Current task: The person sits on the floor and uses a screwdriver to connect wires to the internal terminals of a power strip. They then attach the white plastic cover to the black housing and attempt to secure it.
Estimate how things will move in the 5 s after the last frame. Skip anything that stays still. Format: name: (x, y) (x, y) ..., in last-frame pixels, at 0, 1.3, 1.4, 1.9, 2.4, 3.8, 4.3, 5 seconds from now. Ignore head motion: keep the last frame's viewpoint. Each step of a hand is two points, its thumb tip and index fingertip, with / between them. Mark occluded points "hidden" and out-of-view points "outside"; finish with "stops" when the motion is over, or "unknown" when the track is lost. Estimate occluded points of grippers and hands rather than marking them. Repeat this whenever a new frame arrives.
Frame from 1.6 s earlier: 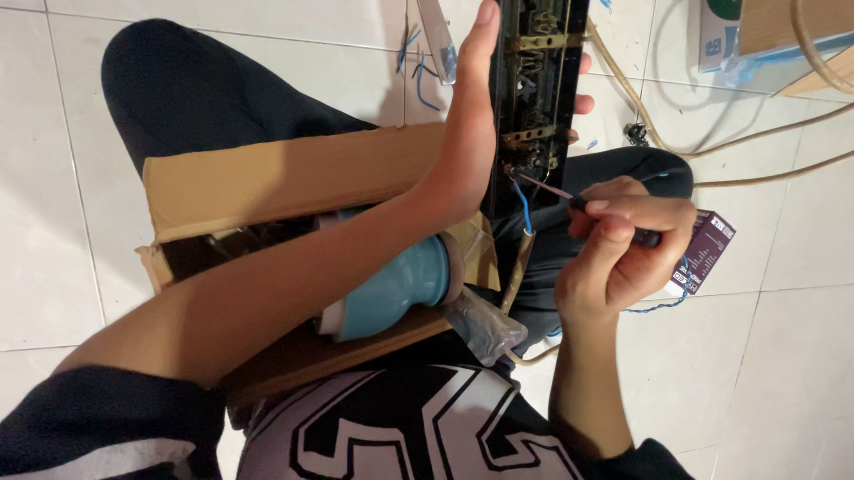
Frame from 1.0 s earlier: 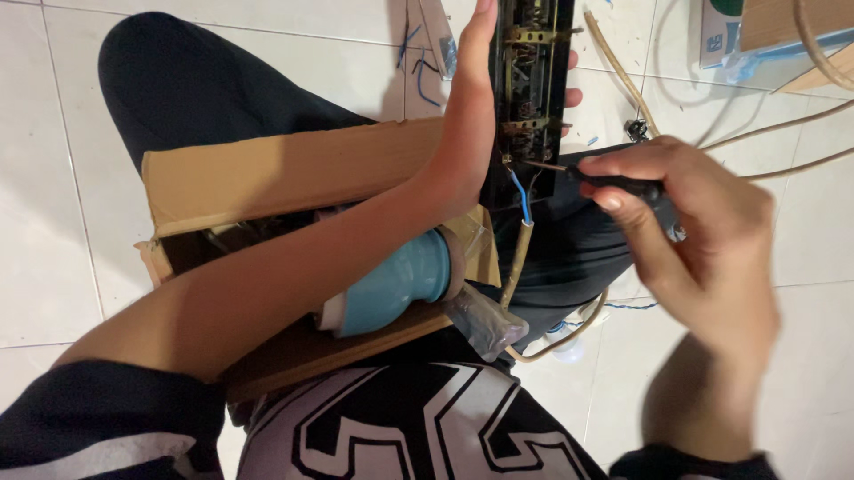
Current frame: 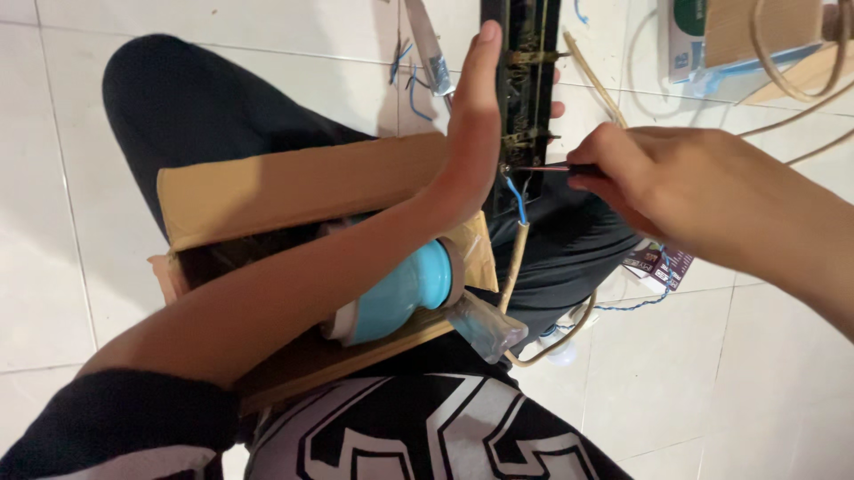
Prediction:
black power strip housing: (526, 96) (523, 87) (526, 87) (529, 89) (534, 91) (545, 84) (541, 82) (538, 70)
black-handled screwdriver: (571, 168) (553, 177) (546, 171) (548, 168) (546, 171) stops
beige power cable: (515, 267) (520, 267) (520, 267) (524, 264) (532, 264) (536, 262) (539, 270) (547, 270)
left hand: (485, 32)/(546, 52) (492, 30)/(539, 40) (495, 33)/(537, 41) (504, 25)/(542, 44) (513, 33)/(545, 37) (529, 54)/(541, 33) (520, 46)/(534, 38) (501, 30)/(565, 36)
right hand: (588, 193)/(600, 158) (564, 199)/(604, 193) (563, 184)/(592, 190) (605, 189)/(595, 175) (588, 203)/(580, 183) (553, 174)/(570, 210) (570, 198)/(579, 197) (553, 181)/(571, 218)

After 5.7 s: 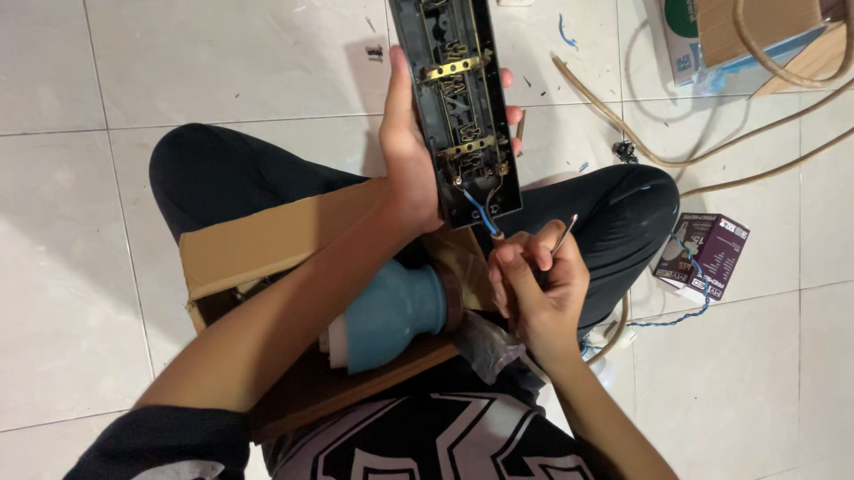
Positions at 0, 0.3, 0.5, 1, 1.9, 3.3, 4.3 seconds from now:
black power strip housing: (455, 96) (457, 102) (465, 101) (462, 103) (470, 68) (394, 16) (389, 35)
black-handled screwdriver: (558, 244) (540, 236) (541, 234) (554, 227) (545, 132) hidden hidden
beige power cable: (510, 287) (505, 310) (505, 310) (503, 288) (504, 221) (468, 172) (453, 196)
steel kitchen knife: hidden hidden hidden hidden hidden (504, 64) (487, 149)
left hand: (386, 55)/(487, 59) (381, 57)/(487, 51) (386, 53)/(492, 54) (389, 62)/(494, 62) (434, 12)/(489, 37) (440, 102)/(407, 36) (426, 120)/(387, 39)
right hand: (506, 250)/(539, 261) (503, 242)/(530, 252) (505, 236)/(530, 249) (503, 224)/(539, 244) (490, 148)/(529, 155) (496, 91)/(510, 73) (526, 65)/(552, 79)

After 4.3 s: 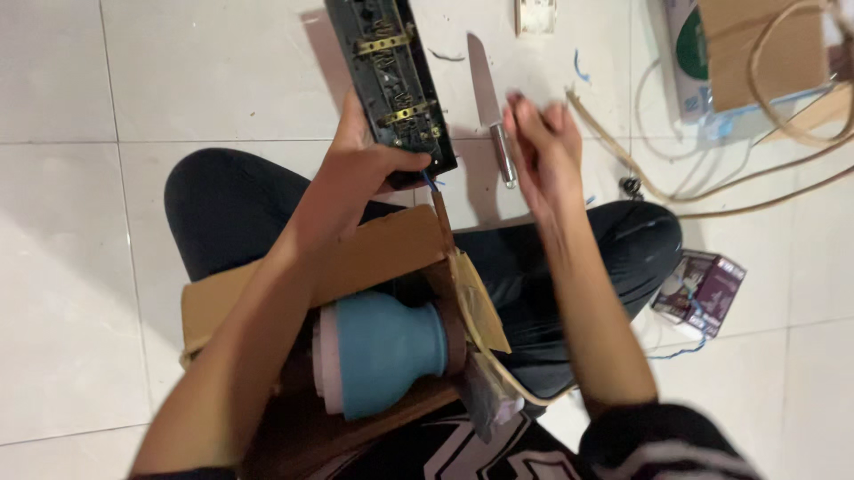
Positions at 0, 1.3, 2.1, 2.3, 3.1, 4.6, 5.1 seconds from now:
black power strip housing: (390, 73) (420, 113) (420, 106) (421, 105) (417, 109) (425, 119) (428, 116)
black-handled screwdriver: hidden (545, 198) (542, 164) (549, 164) (550, 182) (520, 165) (527, 162)
beige power cable: (446, 237) (456, 255) (462, 251) (466, 250) (460, 254) (461, 262) (466, 260)
small black cable clamp with screws: hidden (455, 186) (456, 168) (473, 161) (480, 167) hidden hidden
left hand: (422, 161)/(387, 75) (434, 169)/(403, 62) (440, 161)/(411, 76) (444, 164)/(409, 74) (439, 165)/(411, 83) (446, 183)/(431, 100) (451, 185)/(426, 98)
right hand: (524, 109)/(549, 125) (466, 189)/(530, 212) (463, 171)/(525, 180) (485, 163)/(535, 173) (481, 172)/(531, 187) (464, 177)/(525, 188) (469, 179)/(532, 187)

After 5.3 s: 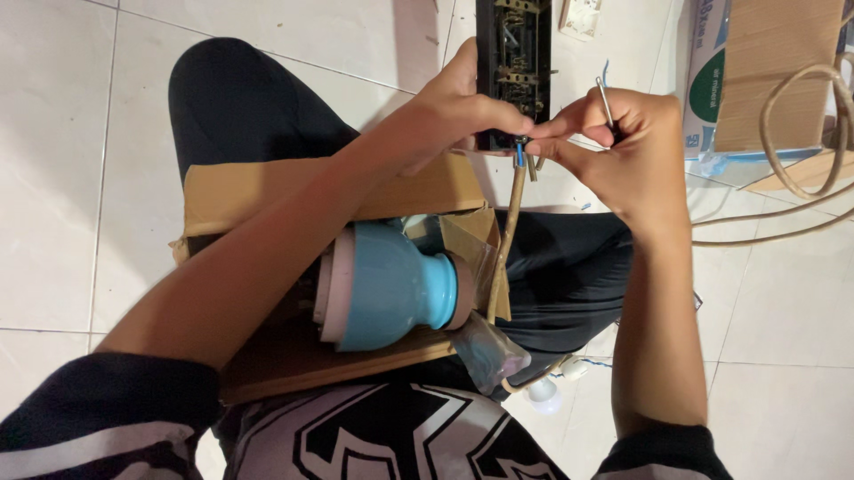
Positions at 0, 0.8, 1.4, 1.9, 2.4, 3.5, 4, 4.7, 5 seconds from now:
black power strip housing: (514, 64) (518, 61) (520, 62) (518, 58) (519, 51) stops
black-handled screwdriver: (610, 123) (624, 132) (612, 138) (613, 142) (664, 115) (644, 134) (608, 160) (618, 155) (653, 133)
small black cable clamp with screws: (523, 139) (531, 131) (529, 134) (528, 134) (563, 110) (556, 124) (527, 137) (546, 131) (555, 128)
left hand: (521, 125)/(516, 62) (534, 111)/(517, 50) (527, 109)/(518, 45) (527, 88)/(521, 51) (543, 96)/(519, 26) (527, 62)/(527, 36) (526, 68)/(525, 37) (524, 134)/(514, 35) (527, 133)/(527, 50)
right hand: (543, 133)/(615, 145) (548, 130)/(619, 153) (552, 128)/(607, 155) (540, 144)/(610, 162) (573, 112)/(645, 130) (564, 126)/(620, 151) (543, 137)/(606, 173) (538, 135)/(607, 171) (567, 125)/(635, 150)

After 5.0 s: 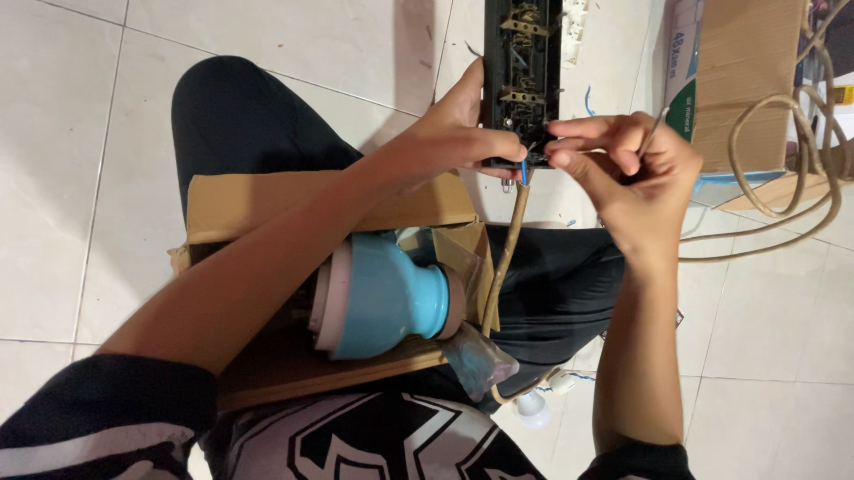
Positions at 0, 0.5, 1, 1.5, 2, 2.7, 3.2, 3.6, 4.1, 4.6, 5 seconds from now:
black power strip housing: (522, 73) (518, 77) (517, 79) (517, 81) (517, 83) (514, 84) (512, 81) (522, 88) (543, 104) stops
black-handled screwdriver: (640, 153) (625, 154) (619, 160) (619, 138) (647, 160) (623, 162) (610, 163) (604, 199) (628, 190) stops
beige power cable: (512, 233) (513, 232) (514, 234) (514, 232) (515, 231) (513, 231) (511, 229) (511, 240) (529, 250) stops
small black cable clamp with screws: (550, 147) (532, 155) (531, 156) (532, 153) (532, 153) (532, 152) (528, 151) (534, 170) (552, 180) stops
left hand: (524, 150)/(524, 75) (520, 152)/(518, 80) (520, 157)/(519, 75) (520, 154)/(515, 76) (519, 151)/(522, 76) (519, 152)/(518, 79) (517, 149)/(514, 65) (525, 165)/(525, 58) (536, 179)/(538, 83) stops
right hand: (561, 145)/(624, 169) (548, 154)/(620, 172) (544, 156)/(613, 177) (634, 137)/(615, 136) (674, 165)/(707, 159) (637, 160)/(672, 152) (624, 165)/(650, 154) (606, 206)/(624, 193) (678, 214)/(662, 198) (642, 205)/(650, 188) (626, 201)/(670, 194)

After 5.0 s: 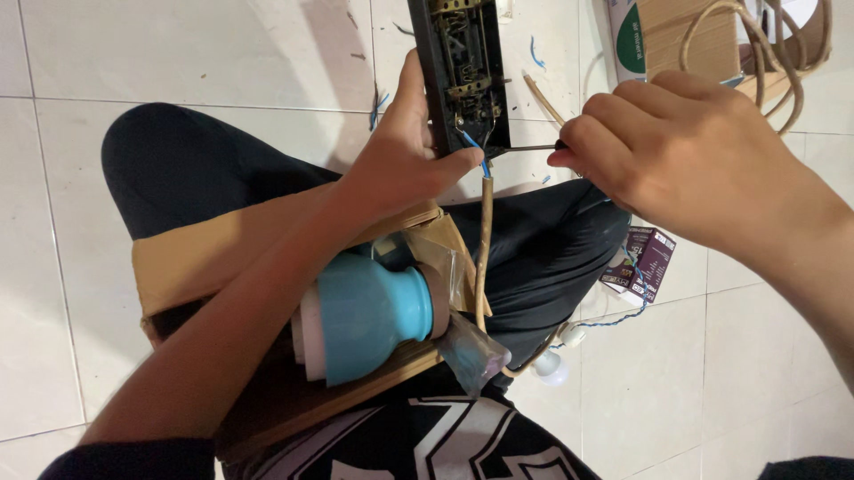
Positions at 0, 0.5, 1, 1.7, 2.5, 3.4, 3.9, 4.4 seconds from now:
black power strip housing: (462, 69) (459, 68) (460, 69) (456, 71) (476, 73) (493, 73) (485, 71) (470, 72)
black-handled screwdriver: (558, 145) (557, 146) (558, 148) (543, 164) (542, 163) (533, 172) (537, 172) (508, 164)
left hand: (479, 152)/(446, 42) (475, 152)/(446, 46) (475, 153)/(443, 44) (472, 157)/(450, 55) (475, 163)/(438, 50) (476, 167)/(444, 56) (473, 168)/(436, 64) (471, 164)/(434, 63)
right hand: (564, 159)/(606, 142) (567, 159)/(605, 147) (570, 162)/(604, 145) (562, 179)/(581, 169) (534, 166)/(557, 202) (534, 171)/(543, 192) (519, 162)/(529, 183) (520, 179)/(537, 174)

